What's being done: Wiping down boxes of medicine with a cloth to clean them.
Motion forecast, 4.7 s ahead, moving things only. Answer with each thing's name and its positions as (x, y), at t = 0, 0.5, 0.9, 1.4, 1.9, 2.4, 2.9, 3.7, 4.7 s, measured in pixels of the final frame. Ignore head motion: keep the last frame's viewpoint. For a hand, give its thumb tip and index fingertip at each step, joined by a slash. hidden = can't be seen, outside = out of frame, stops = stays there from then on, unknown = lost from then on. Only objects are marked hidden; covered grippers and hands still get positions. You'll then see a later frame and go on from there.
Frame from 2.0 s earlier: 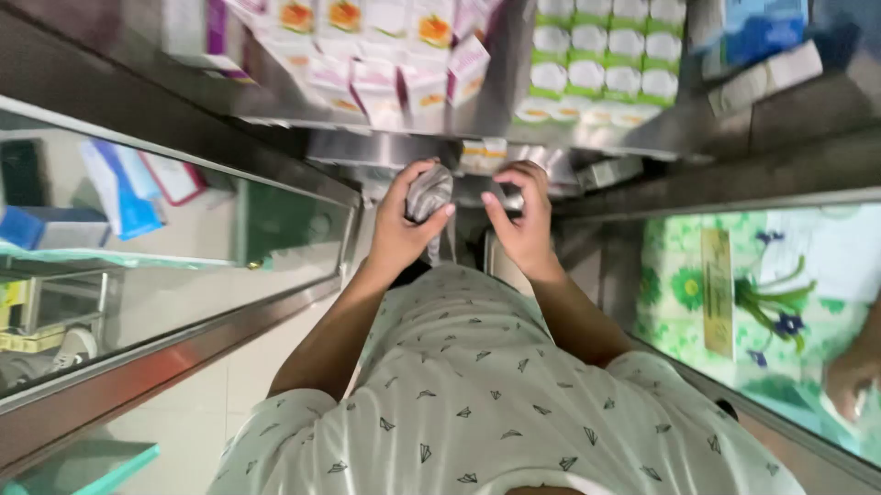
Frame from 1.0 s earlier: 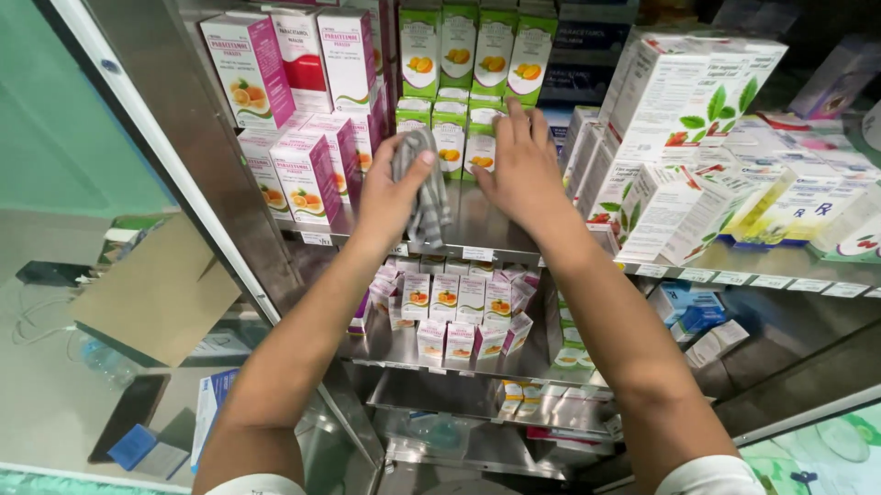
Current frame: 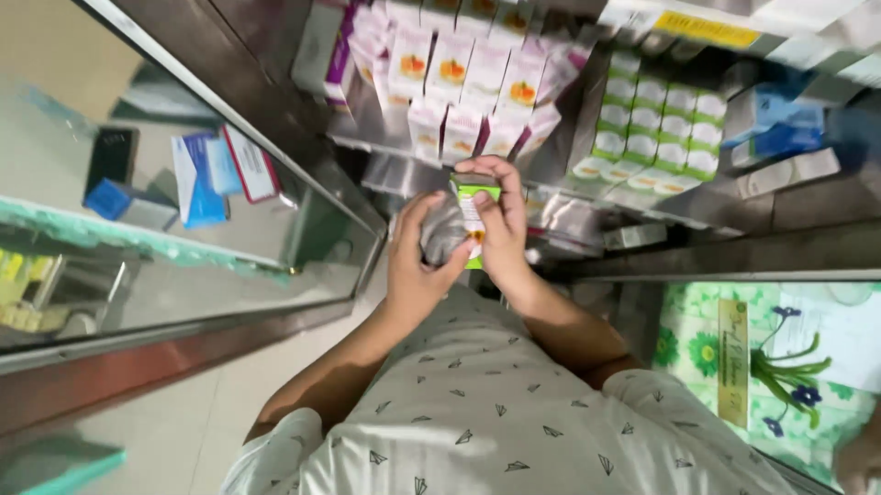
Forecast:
gray striped cloth: (442, 234) (452, 266) (487, 283) (495, 267) (481, 270) (442, 283) (449, 265) (492, 267) (459, 220)
green and white medicine box: (476, 217) (486, 267) (489, 264) (508, 259) (492, 261) (461, 258) (470, 262) (492, 257) (451, 257)
left hand: (470, 243)/(437, 195) (476, 271)/(452, 234) (485, 293)/(494, 267) (484, 289)/(504, 274) (480, 284)/(496, 274) (447, 296)/(456, 284) (448, 274)/(462, 266) (490, 281)/(503, 269) outside
right hand: (479, 191)/(482, 158) (497, 263)/(493, 216) (521, 259)/(503, 226) (549, 256)/(526, 224) (538, 251)/(506, 224) (509, 241)/(473, 220) (524, 238)/(479, 219) (545, 242)/(503, 218) (483, 252)/(473, 229)

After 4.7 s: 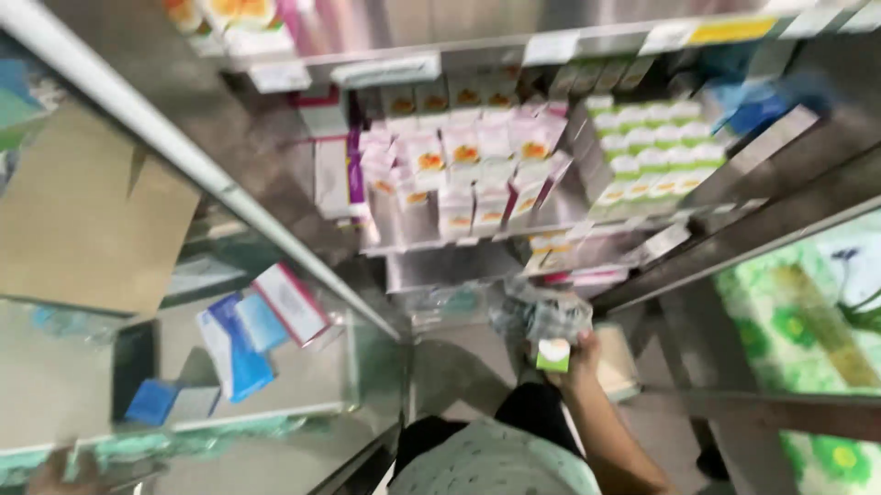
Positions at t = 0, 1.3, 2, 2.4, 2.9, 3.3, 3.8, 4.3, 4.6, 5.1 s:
gray striped cloth: (541, 312) (494, 332) (526, 305) (573, 294) (561, 279) (564, 276) (582, 272) (595, 281) (578, 299) (564, 314)
green and white medicine box: (553, 352) (500, 369) (555, 330) (584, 294) (583, 283) (579, 289) (589, 296) (595, 293) (586, 295) (571, 309)
black smartphone: (134, 368) (103, 332) (178, 335) hidden hidden hidden hidden hidden hidden hidden
left hand: (55, 446)/(50, 445) (137, 346)/(98, 351) (460, 381)/(454, 355) (584, 306)/(573, 278) (578, 290)/(569, 271) (567, 285)/(577, 268) (594, 281)/(588, 268) (597, 290)/(597, 273) (585, 311)/(589, 291) (577, 319)/(566, 304)
right hand: (581, 336)/(557, 316) (526, 352)/(523, 318) (560, 298)/(550, 274) (590, 284)/(561, 254) (602, 256)/(575, 242) (602, 254)/(571, 246) (614, 258)/(577, 254) (623, 256)/(584, 256) (622, 261)/(580, 258) (596, 275)/(555, 275)

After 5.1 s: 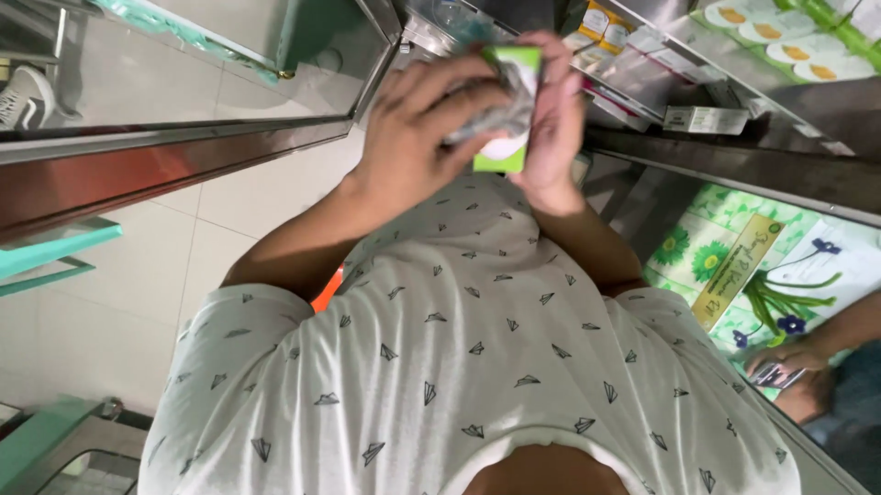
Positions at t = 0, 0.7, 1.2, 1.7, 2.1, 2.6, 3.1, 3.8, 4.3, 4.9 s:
gray striped cloth: (496, 110) (457, 117) (451, 114) (551, 107) (594, 145) (623, 179) (615, 172) (654, 113) (605, 123) (643, 92)
green and white medicine box: (508, 110) (463, 148) (458, 154) (538, 153) (584, 174) (626, 175) (636, 149) (624, 153) (606, 133) (617, 139)
left hand: (508, 130)/(505, 97) (480, 133)/(460, 104) (472, 134)/(458, 103) (547, 134)/(561, 102) (580, 161)/(602, 139) (608, 191)/(640, 169) (598, 181)/(636, 164) (637, 129)/(669, 110) (604, 150)/(634, 114) (638, 109)/(680, 78)
right hand: (574, 79)/(524, 45) (510, 92)/(454, 74) (507, 95)/(451, 75) (612, 117)/(575, 76) (656, 161)/(627, 121) (706, 188)/(664, 137) (717, 163)/(668, 115) (714, 154)/(674, 105) (560, 141)/(631, 95) (577, 114)/(635, 89)

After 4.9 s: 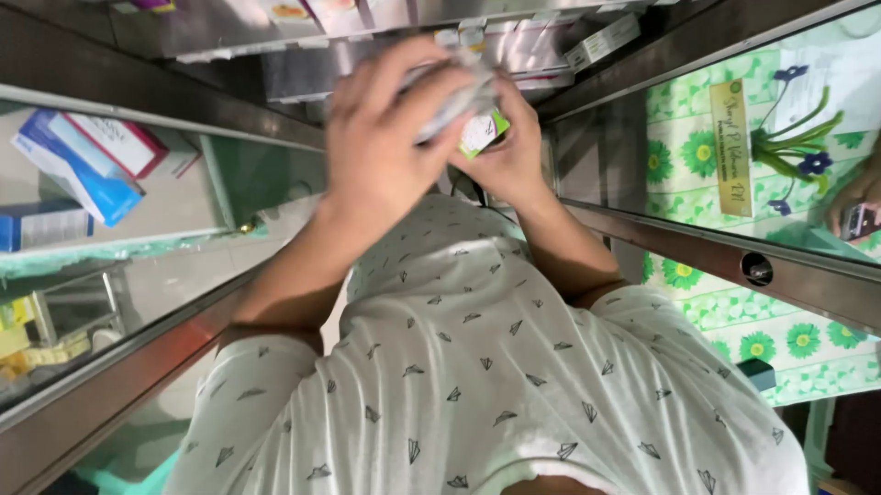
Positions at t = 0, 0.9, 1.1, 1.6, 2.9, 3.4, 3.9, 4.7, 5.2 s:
gray striped cloth: (454, 94) (423, 151) (451, 117) (459, 150) (489, 156) (521, 133) (549, 166) (526, 168) (552, 149)
green and white medicine box: (482, 131) (472, 129) (479, 136) (460, 120) (495, 108) (511, 172) (532, 172) (500, 208) (524, 198)
left hand: (468, 105)/(466, 71) (444, 165)/(445, 136) (458, 130)/(455, 99) (463, 167)/(464, 138) (504, 169)/(509, 164) (544, 166)/(528, 146) (551, 178)/(561, 180) (531, 210)/(536, 173) (562, 181)/(563, 159)
right hand: (437, 132)/(466, 86) (437, 140)/(454, 99) (436, 147)/(459, 89) (433, 149)/(444, 101) (533, 95)/(514, 49) (526, 130)/(528, 95) (571, 147)/(564, 120) (528, 168)/(529, 141) (552, 159)/(553, 121)

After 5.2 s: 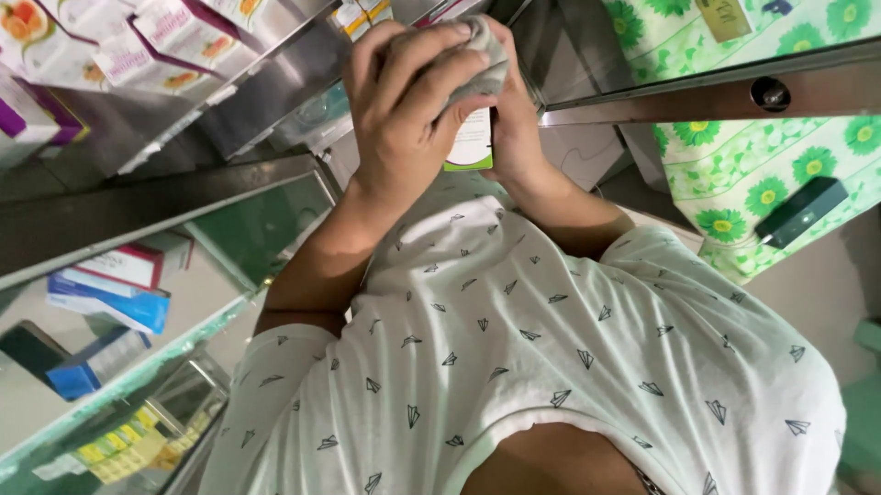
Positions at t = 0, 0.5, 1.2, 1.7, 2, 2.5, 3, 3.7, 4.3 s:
gray striped cloth: (468, 60) (452, 70) (444, 111) (448, 129) (440, 135) (447, 112) (387, 69) outside outside
green and white medicine box: (469, 124) (458, 91) (436, 80) (441, 73) (438, 73) (447, 81) (439, 31) outside outside
left hand: (495, 90)/(480, 65) (487, 90)/(471, 65) (477, 120)/(459, 99) (489, 146)/(473, 124) (479, 143)/(461, 126) (481, 126)/(458, 102) (428, 75)/(382, 35) outside outside
right hand: (478, 72)/(468, 33) (484, 35)/(450, 22) (445, 41)/(417, 29) (453, 54)/(409, 76) (457, 37)/(386, 49) (464, 42)/(400, 53) (469, 44)/outside outside outside

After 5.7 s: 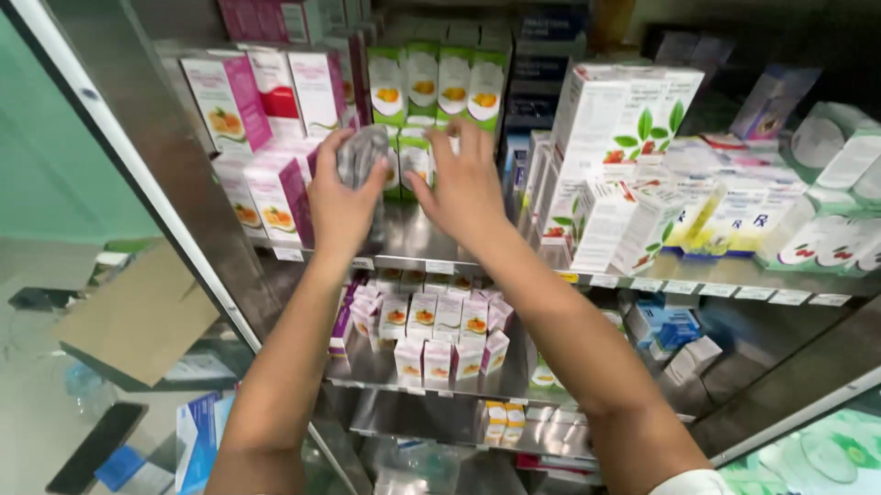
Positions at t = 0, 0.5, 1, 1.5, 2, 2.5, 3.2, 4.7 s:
gray striped cloth: (362, 159) (375, 172) (384, 171) (514, 481) (543, 462) (550, 457) (516, 430) (531, 478)
green and white medicine box: (447, 148) (447, 135) (464, 153) (531, 451) (551, 488) (544, 449) (535, 467) (551, 453)
left hand: (389, 170)/(354, 136) (382, 152)/(362, 135) (403, 173)/(383, 136) outside/(513, 467) (559, 484)/(553, 458) (550, 462)/(558, 455) (529, 444)/(532, 432) (525, 489)/(558, 485)
right hand: (412, 184)/(432, 146) (416, 177)/(417, 134) (449, 164)/(477, 130) (554, 444)/(537, 411) (580, 455)/(544, 434) (581, 432)/(541, 416) (569, 437)/(531, 418) (595, 438)/(549, 418)

